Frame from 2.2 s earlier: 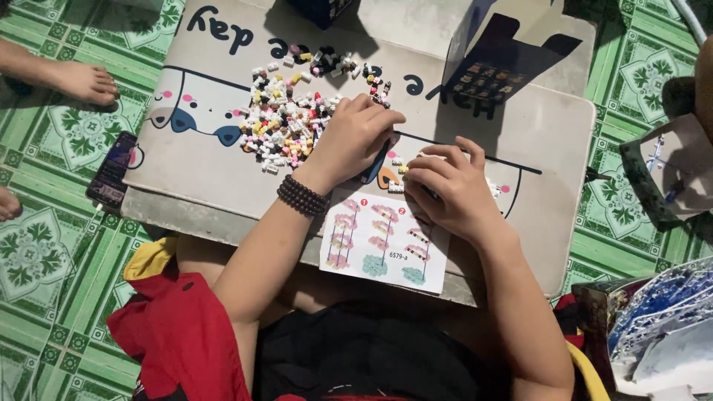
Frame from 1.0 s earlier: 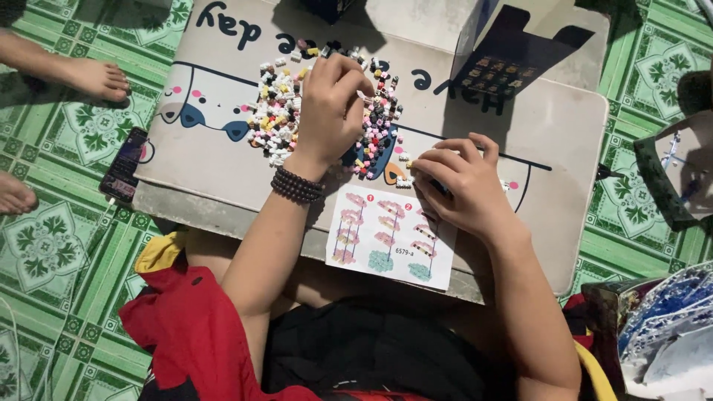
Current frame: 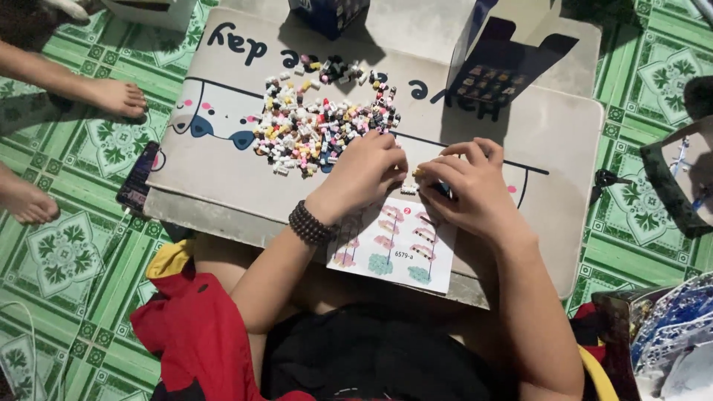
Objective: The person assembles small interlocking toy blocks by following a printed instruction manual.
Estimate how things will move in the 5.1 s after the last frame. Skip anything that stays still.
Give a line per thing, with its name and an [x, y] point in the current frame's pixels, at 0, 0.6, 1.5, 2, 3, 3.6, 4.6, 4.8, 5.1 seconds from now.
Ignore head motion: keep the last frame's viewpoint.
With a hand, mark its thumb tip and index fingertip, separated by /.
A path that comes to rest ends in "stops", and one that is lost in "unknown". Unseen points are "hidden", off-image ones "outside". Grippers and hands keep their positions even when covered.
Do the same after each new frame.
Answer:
left hand: [404, 176]/[400, 172] [408, 176]/[403, 172] [409, 173]/[404, 169] [409, 173]/[402, 170] [403, 184]/[398, 182] [378, 129]/[380, 124] [287, 138]/[297, 129] stops
right hand: [426, 192]/[420, 172] [424, 194]/[419, 181] [421, 194]/[415, 184] [420, 195]/[415, 185] [417, 198]/[413, 178] [422, 192]/[412, 175] stops

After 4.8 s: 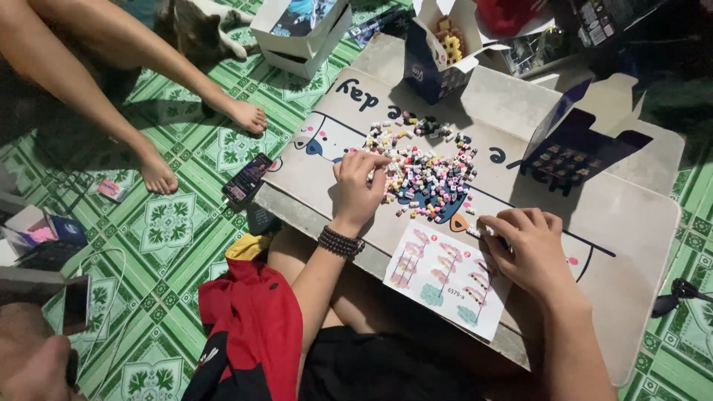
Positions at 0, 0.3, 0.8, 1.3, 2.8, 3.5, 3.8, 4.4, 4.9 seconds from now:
left hand: [380, 169]/[391, 164] [381, 173]/[391, 165] [380, 175]/[390, 168] [399, 178]/[386, 155] [410, 181]/[420, 174] [478, 217]/[472, 207] stops

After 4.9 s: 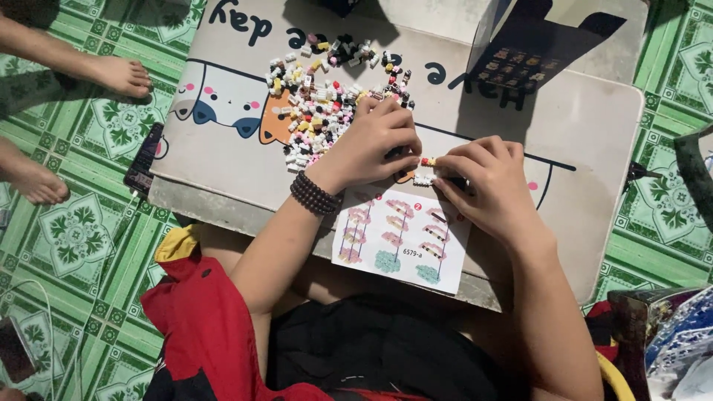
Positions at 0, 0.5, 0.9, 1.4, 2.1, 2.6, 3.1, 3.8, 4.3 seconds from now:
left hand: [421, 161]/[411, 154] [363, 96]/[365, 93] [370, 95]/[363, 93] [387, 103]/[387, 103] [426, 160]/[420, 154] [428, 163]/[422, 155] [428, 161]/[421, 154] [421, 161]/[418, 170] [413, 155]/[412, 145]

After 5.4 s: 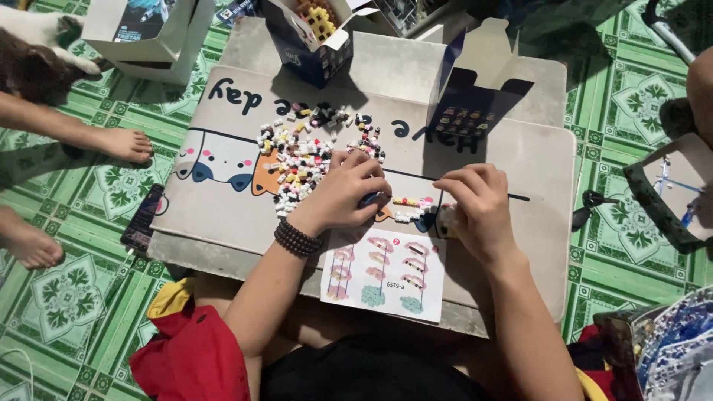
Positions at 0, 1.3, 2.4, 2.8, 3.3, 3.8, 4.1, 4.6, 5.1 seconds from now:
multicolored strip of toy blocks: [413, 203] [401, 199] [399, 200] [399, 201] [398, 199] [400, 199] [401, 200] [397, 200] [394, 201]
left hand: [381, 203]/[382, 195] [388, 188]/[386, 185] [391, 195]/[387, 193] [396, 198]/[390, 194] [396, 199]/[389, 194] [397, 198]/[390, 193] [401, 194]/[390, 195] [389, 202]/[385, 206] [362, 173]/[364, 171]
right hand: [466, 185]/[435, 188] [429, 213]/[405, 200] [411, 219]/[406, 205] [413, 221]/[405, 206] [414, 222]/[405, 205] [415, 222]/[406, 206] [414, 221]/[406, 209] [421, 215]/[404, 208] [409, 218]/[399, 202]

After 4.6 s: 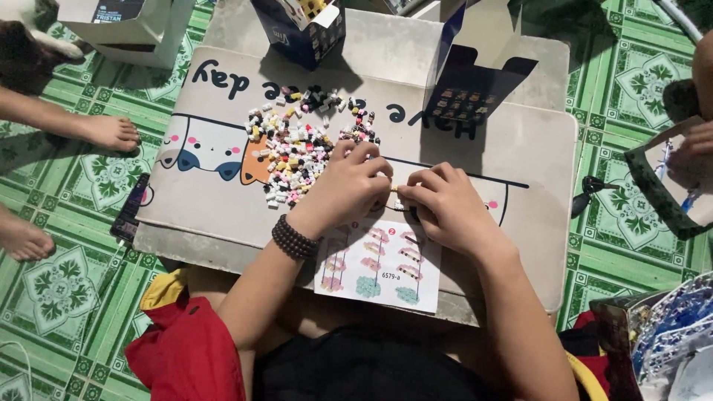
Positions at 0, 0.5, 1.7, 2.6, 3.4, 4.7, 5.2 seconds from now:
multicolored strip of toy blocks: [396, 188] [391, 189] [392, 187] [390, 186] [393, 188] [406, 193] [409, 219]
small red toy block: hidden hidden hidden hidden hidden [404, 191] [410, 211]
left hand: [386, 190]/[383, 194] [358, 159]/[361, 157] [387, 183]/[377, 181] [390, 184]/[381, 180] [393, 184]/[384, 184] [374, 161]/[380, 157] [369, 162]/[378, 158]
right hand: [420, 204]/[403, 196] [407, 207]/[397, 190] [407, 213]/[397, 191] [401, 211]/[395, 191] [401, 211]/[394, 193] [407, 195]/[420, 193] [428, 208]/[414, 197]

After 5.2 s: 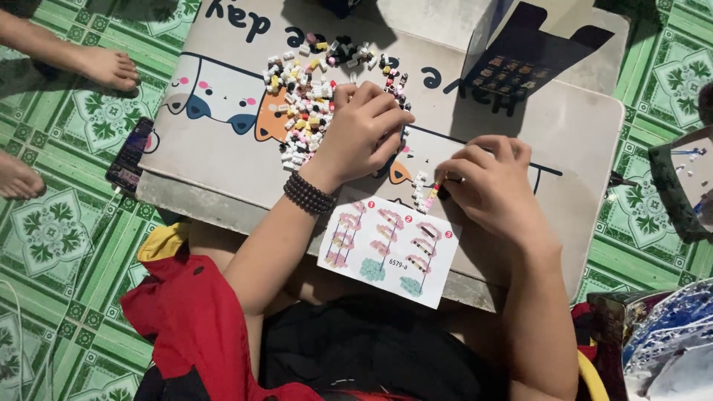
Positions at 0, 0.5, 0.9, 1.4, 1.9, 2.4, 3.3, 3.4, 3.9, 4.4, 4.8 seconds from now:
multicolored strip of toy blocks: [432, 195] [421, 187] [427, 185] [427, 185] [427, 185] [427, 185] [417, 186] stops
small red toy block: [436, 187] [430, 185] [429, 184] [429, 184] [429, 184] [429, 184] [422, 186] stops
left hand: [399, 129]/[409, 126] [400, 129]/[410, 127] [421, 159]/[436, 153] [408, 242]/[416, 216] [414, 146]/[417, 131] [392, 113]/[394, 111] [381, 110]/[386, 110] [382, 110]/[387, 110] [389, 116]/[392, 113] [392, 123]/[396, 116] [394, 128]/[397, 125]
right hand: [454, 186]/[440, 172] [448, 186]/[446, 180] [473, 158]/[474, 153] [457, 167]/[479, 158] [487, 151]/[514, 148] [442, 173]/[450, 154] [438, 183]/[440, 174] [437, 183]/[441, 174] [436, 185]/[440, 182] [433, 186]/[440, 176] [439, 181]/[443, 174]

